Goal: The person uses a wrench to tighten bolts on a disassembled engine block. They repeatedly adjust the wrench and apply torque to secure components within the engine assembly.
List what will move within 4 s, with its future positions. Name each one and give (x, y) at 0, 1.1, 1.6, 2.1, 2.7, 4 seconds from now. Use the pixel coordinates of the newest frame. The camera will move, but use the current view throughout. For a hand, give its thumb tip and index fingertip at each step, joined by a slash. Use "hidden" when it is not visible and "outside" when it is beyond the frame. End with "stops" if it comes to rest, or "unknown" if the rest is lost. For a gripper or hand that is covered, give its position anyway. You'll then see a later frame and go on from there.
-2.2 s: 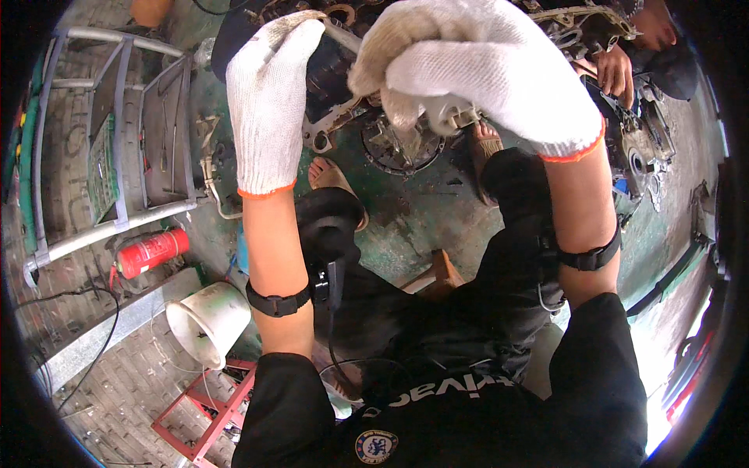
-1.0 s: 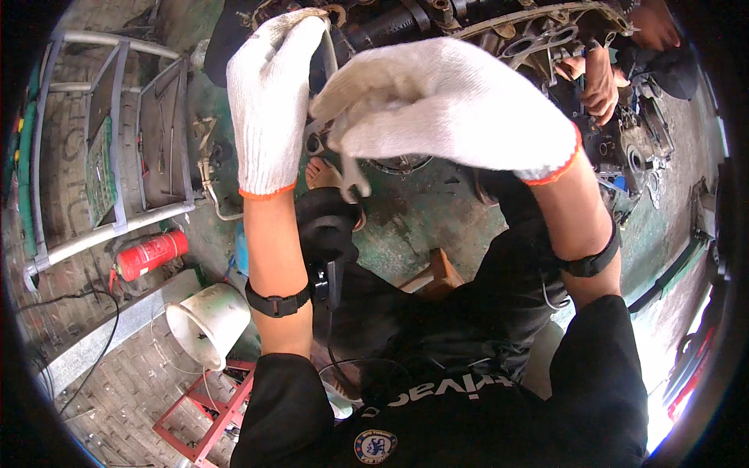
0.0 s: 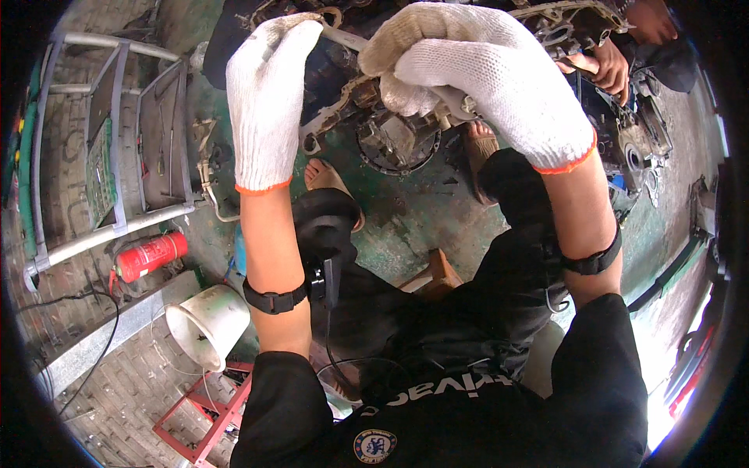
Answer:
silver combination wrench: (392, 61) (318, 103) (321, 105) (314, 95) (398, 54) (311, 119)
left hand: (307, 29)/(312, 21) (296, 28)/(302, 13) (313, 44)/(314, 14) (268, 30)/(269, 12) (306, 28)/(308, 19) (309, 22)/(303, 22)
right hand: (401, 61)/(371, 66) (314, 130)/(296, 146) (334, 139)/(315, 153) (337, 136)/(316, 143) (406, 47)/(382, 60) (312, 175)/(301, 176)

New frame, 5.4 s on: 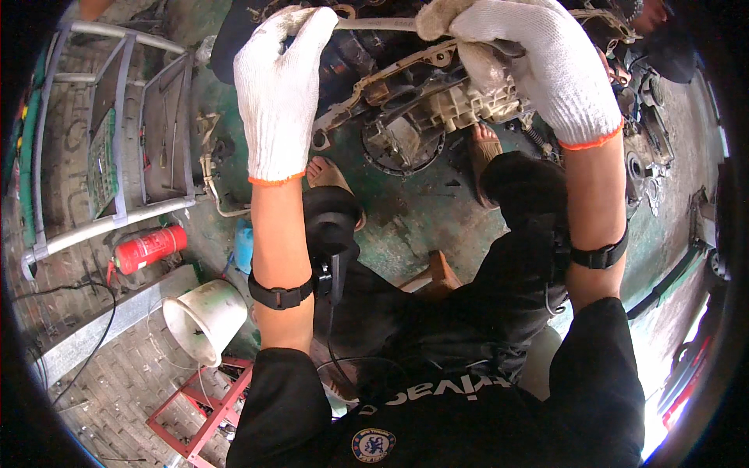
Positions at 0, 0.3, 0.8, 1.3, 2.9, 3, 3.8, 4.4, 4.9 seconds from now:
silver combination wrench: (412, 25) (392, 63) (334, 113) (400, 45) (429, 36) (425, 39) (432, 36) (434, 34) (348, 120)
left hand: (325, 16)/(314, 11) (324, 22)/(316, 10) (286, 18)/(291, 10) (310, 15)/(311, 9) (330, 39)/(322, 40) (327, 40)/(320, 40) (338, 17)/(332, 28) (339, 30)/(335, 29) (339, 26)/(336, 29)
right hand: (471, 26)/(439, 39) (401, 81)/(371, 96) (341, 183)/(318, 189) (407, 39)/(389, 34) (436, 39)/(414, 4) (443, 43)/(418, 7) (481, 57)/(474, 4) (484, 21)/(468, 1) (339, 162)/(347, 158)

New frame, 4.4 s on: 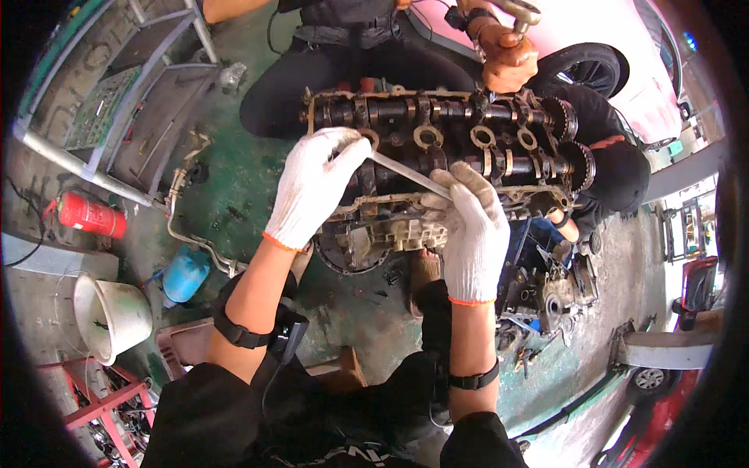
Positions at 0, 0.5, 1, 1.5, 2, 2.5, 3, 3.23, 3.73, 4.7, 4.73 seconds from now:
silver combination wrench: (424, 180) (340, 217) (359, 209) (421, 181) (379, 205) (368, 200) (408, 181) (408, 186) (412, 184) (375, 205) (375, 205)
left hand: (364, 148)/(358, 143) (366, 146)/(359, 143) (369, 138)/(366, 142) (364, 143)/(353, 141) (367, 142)/(354, 137) (357, 132)/(355, 140) (360, 146)/(362, 127) (342, 156)/(361, 128) (349, 160)/(364, 134) (356, 167)/(367, 139) (356, 168)/(366, 139)
right hand: (461, 184)/(458, 164) (326, 246)/(326, 244) (344, 251)/(336, 240) (453, 202)/(435, 178) (380, 236)/(361, 230) (363, 246)/(348, 236) (423, 206)/(407, 193) (427, 209)/(408, 196) (432, 197)/(422, 179) (366, 245)/(360, 231) (367, 246)/(361, 231)

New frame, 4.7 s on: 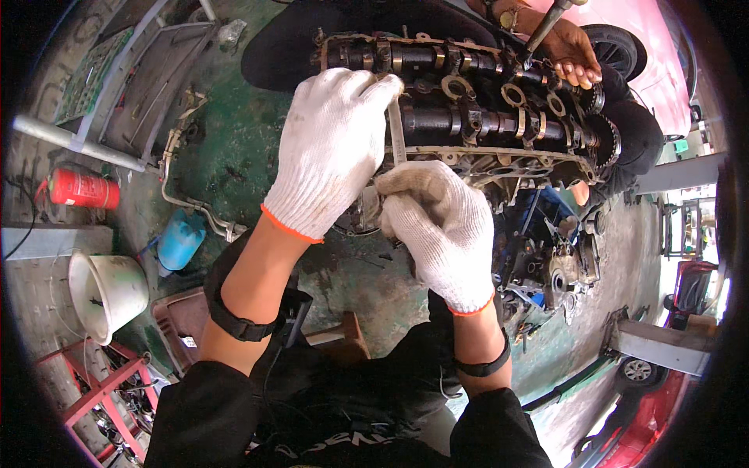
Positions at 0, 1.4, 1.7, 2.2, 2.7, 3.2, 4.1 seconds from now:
silver combination wrench: (400, 157) (419, 142) (438, 136) (447, 130) (452, 121) (458, 116) (456, 127)
left hand: (378, 115)/(391, 84) (360, 111)/(371, 82) (369, 108)/(378, 80) (375, 100)/(382, 71) (370, 107)/(379, 73) (371, 108)/(383, 71) (374, 108)/(390, 82)
right hand: (391, 204)/(384, 186) (450, 170)/(428, 152) (489, 164)/(470, 141) (499, 156)/(484, 131) (512, 144)/(496, 127) (525, 148)/(509, 121) (511, 151)/(497, 129)

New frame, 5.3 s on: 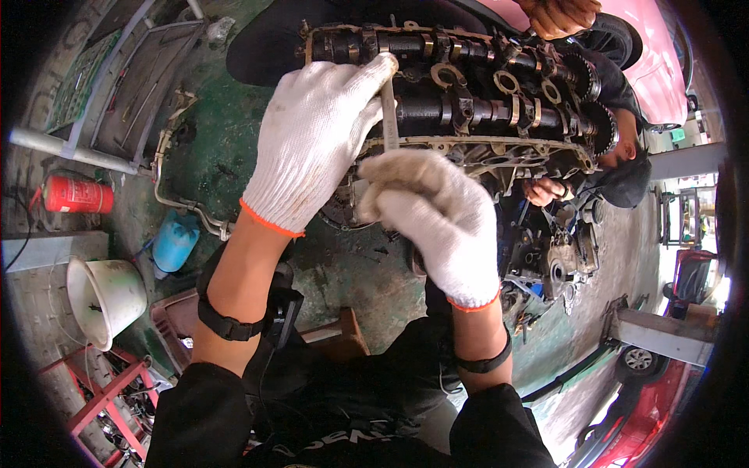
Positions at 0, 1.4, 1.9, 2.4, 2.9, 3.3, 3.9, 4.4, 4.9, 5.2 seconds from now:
silver combination wrench: (391, 140) (373, 158) (407, 148) (443, 135) (385, 156) (365, 159) (424, 144) (416, 150) (371, 157) (377, 155)
left hand: (372, 107)/(388, 63) (375, 97)/(372, 72) (376, 90)/(362, 77) (386, 92)/(375, 75) (382, 93)/(375, 71) (369, 84)/(366, 55) (381, 90)/(372, 73) stops
right hand: (395, 197)/(368, 170) (353, 224)/(352, 203) (427, 176)/(402, 154) (483, 155)/(467, 132) (388, 208)/(367, 197) (352, 229)/(337, 216) (450, 165)/(439, 141) (437, 164)/(424, 141) (353, 212)/(343, 191) (368, 207)/(353, 190)

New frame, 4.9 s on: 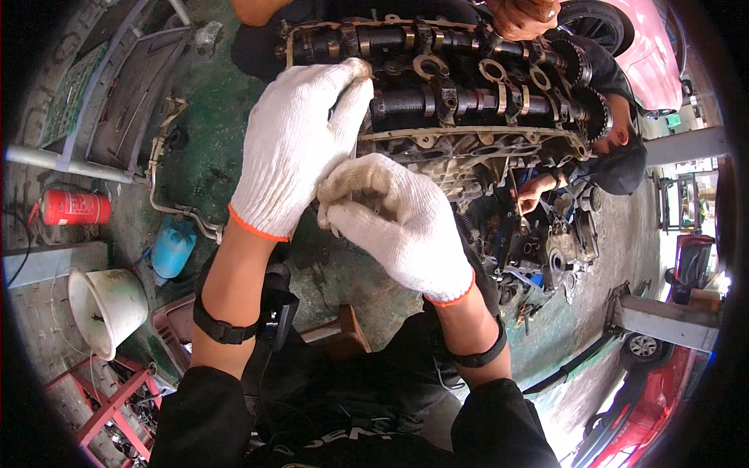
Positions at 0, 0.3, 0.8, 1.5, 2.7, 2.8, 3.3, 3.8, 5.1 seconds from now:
silver combination wrench: (352, 154) (358, 152) (426, 117) (359, 148) (418, 117) (411, 122) (409, 127) (408, 132) (356, 149)
left hand: (362, 86)/(355, 69) (363, 85)/(354, 67) (366, 88)/(352, 67) (361, 82)/(349, 66) (358, 89)/(360, 63) (354, 92)/(356, 67) (350, 91)/(360, 63) (352, 92)/(359, 64) (340, 101)/(356, 66)
right hand: (335, 211)/(324, 191) (351, 205)/(335, 189) (455, 145)/(439, 118) (360, 186)/(341, 174) (447, 143)/(427, 120) (439, 153)/(411, 133) (430, 165)/(413, 144) (436, 179)/(410, 158) (343, 207)/(333, 193)

